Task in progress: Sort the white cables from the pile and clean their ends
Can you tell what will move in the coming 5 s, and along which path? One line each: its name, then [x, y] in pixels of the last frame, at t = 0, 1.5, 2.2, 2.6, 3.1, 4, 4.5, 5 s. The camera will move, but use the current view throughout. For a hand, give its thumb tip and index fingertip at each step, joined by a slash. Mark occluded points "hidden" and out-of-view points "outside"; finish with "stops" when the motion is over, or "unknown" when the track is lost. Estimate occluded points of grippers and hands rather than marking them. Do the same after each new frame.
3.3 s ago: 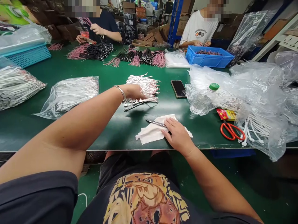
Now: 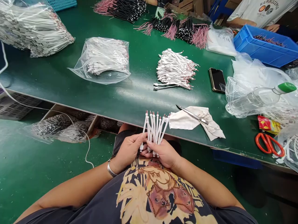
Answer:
bunch of short white cables: [155, 133] [151, 136] [152, 137] [151, 136] [152, 137] [151, 140] [150, 140] [154, 138]
left hand: [147, 136]/[150, 142] [149, 134]/[152, 140] [152, 134]/[153, 144] [149, 132]/[153, 141] [149, 131]/[155, 137] [156, 139]/[158, 141] [157, 139]/[160, 138] [163, 151]/[172, 148]
right hand: [146, 141]/[142, 142] [147, 144]/[141, 143] [149, 148]/[142, 145] [148, 148]/[140, 145] [148, 155]/[141, 148] [147, 157]/[139, 152] [145, 159]/[138, 153] [142, 156]/[137, 149]

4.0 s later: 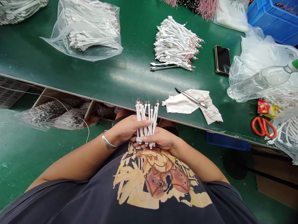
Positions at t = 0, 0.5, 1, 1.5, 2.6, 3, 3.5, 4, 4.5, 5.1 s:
bunch of short white cables: [146, 124] [146, 124] [149, 121] [155, 97] [137, 113] [138, 114] [138, 117] [138, 121] stops
left hand: [152, 122]/[154, 126] [152, 123]/[156, 122] [158, 133]/[168, 130] [159, 106]/[172, 104] [144, 107]/[149, 103] [146, 108]/[151, 105] [145, 112]/[150, 108] stops
right hand: [142, 140]/[135, 136] [140, 142]/[133, 137] [137, 139]/[131, 132] [143, 100]/[139, 89] [153, 135]/[151, 137] [154, 134]/[152, 138] [153, 131]/[155, 135] [159, 128]/[161, 133] stops

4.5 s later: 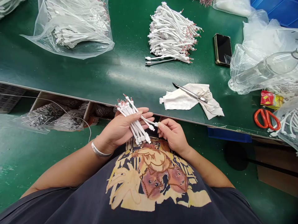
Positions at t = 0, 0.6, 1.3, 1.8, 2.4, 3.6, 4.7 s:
bunch of short white cables: [135, 120] [135, 119] [134, 119] [133, 120] [133, 118] [128, 114] [123, 110]
left hand: [143, 115]/[148, 110] [142, 113]/[147, 108] [142, 113]/[146, 108] [139, 111]/[145, 107] [138, 109]/[144, 104] [129, 103]/[137, 97] [124, 98]/[133, 92]
right hand: [159, 124]/[159, 129] [158, 125]/[159, 130] [158, 124]/[157, 130] [156, 124]/[154, 130] [151, 130]/[150, 136] [146, 130]/[143, 133] [143, 130]/[141, 130]

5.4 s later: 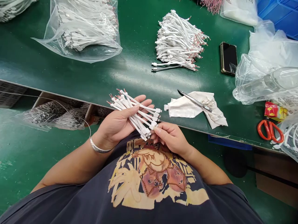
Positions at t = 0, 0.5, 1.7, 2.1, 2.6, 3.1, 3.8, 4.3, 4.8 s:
left hand: [140, 108]/[145, 97] [139, 107]/[144, 98] [136, 106]/[143, 97] [135, 106]/[143, 98] [136, 107]/[144, 99] [136, 107]/[144, 100] [134, 105]/[141, 96] stops
right hand: [155, 129]/[152, 135] [154, 129]/[150, 134] [148, 136]/[148, 137] [152, 132]/[152, 138] [152, 130]/[151, 138] [149, 134]/[153, 137] [149, 136]/[148, 141] [151, 132]/[149, 137] [150, 133]/[147, 135]

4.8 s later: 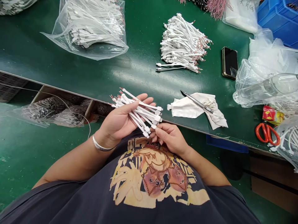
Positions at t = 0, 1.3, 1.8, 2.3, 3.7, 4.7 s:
bunch of short white cables: [137, 111] [137, 113] [137, 113] [137, 113] [138, 93] [150, 118]
left hand: [140, 103]/[147, 94] [140, 103]/[147, 96] [139, 103]/[147, 96] [140, 102]/[147, 95] [156, 97]/[167, 86] [150, 137]/[171, 122]
right hand: [155, 131]/[151, 133] [148, 135]/[152, 140] [150, 132]/[154, 136] [148, 133]/[147, 139] [153, 133]/[141, 134] [144, 133]/[139, 123]

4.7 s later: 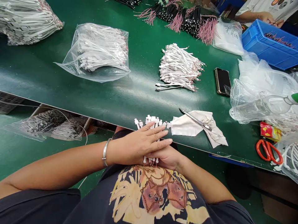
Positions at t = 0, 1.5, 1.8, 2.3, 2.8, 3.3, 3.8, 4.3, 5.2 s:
left hand: [151, 158]/[172, 143] [149, 136]/[152, 124] [151, 135]/[151, 125] [151, 136]/[150, 127] [147, 136]/[143, 129] [138, 136]/[136, 146] [143, 137]/[137, 147] [146, 137]/[142, 144] [149, 140]/[148, 144]
right hand: [145, 155]/[140, 143] [144, 152]/[138, 153] [144, 152]/[138, 152] [144, 152]/[138, 152] [144, 152]/[137, 152] [143, 149]/[135, 152] [145, 147]/[136, 152] [145, 149]/[136, 154] [144, 150]/[137, 149]

